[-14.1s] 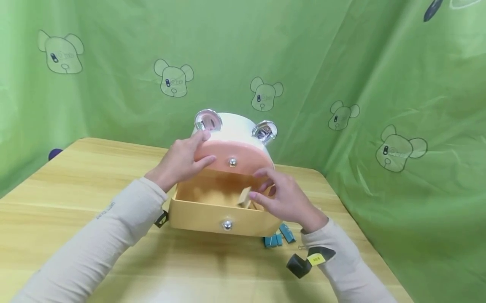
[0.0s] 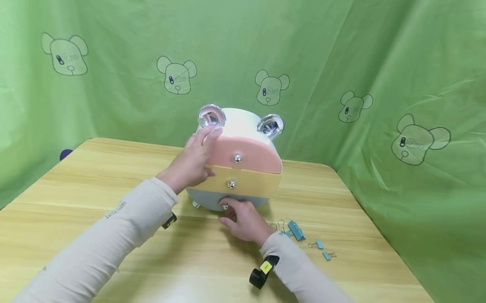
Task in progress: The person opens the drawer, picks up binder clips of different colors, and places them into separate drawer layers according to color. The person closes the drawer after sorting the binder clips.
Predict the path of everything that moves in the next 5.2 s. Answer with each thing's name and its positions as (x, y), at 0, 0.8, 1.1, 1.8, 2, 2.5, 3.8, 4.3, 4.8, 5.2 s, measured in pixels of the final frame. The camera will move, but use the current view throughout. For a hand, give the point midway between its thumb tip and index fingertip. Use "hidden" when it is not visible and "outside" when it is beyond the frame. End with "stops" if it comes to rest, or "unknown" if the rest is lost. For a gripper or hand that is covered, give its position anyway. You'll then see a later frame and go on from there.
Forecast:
grey-blue drawer with silver knob: (227, 200) (227, 204) (227, 205) (228, 205) (229, 205) (228, 209) (229, 221) stops
right hand: (231, 212) (231, 216) (231, 217) (231, 213) (232, 211) (234, 219) (244, 234) (275, 209) (306, 197) (310, 216)

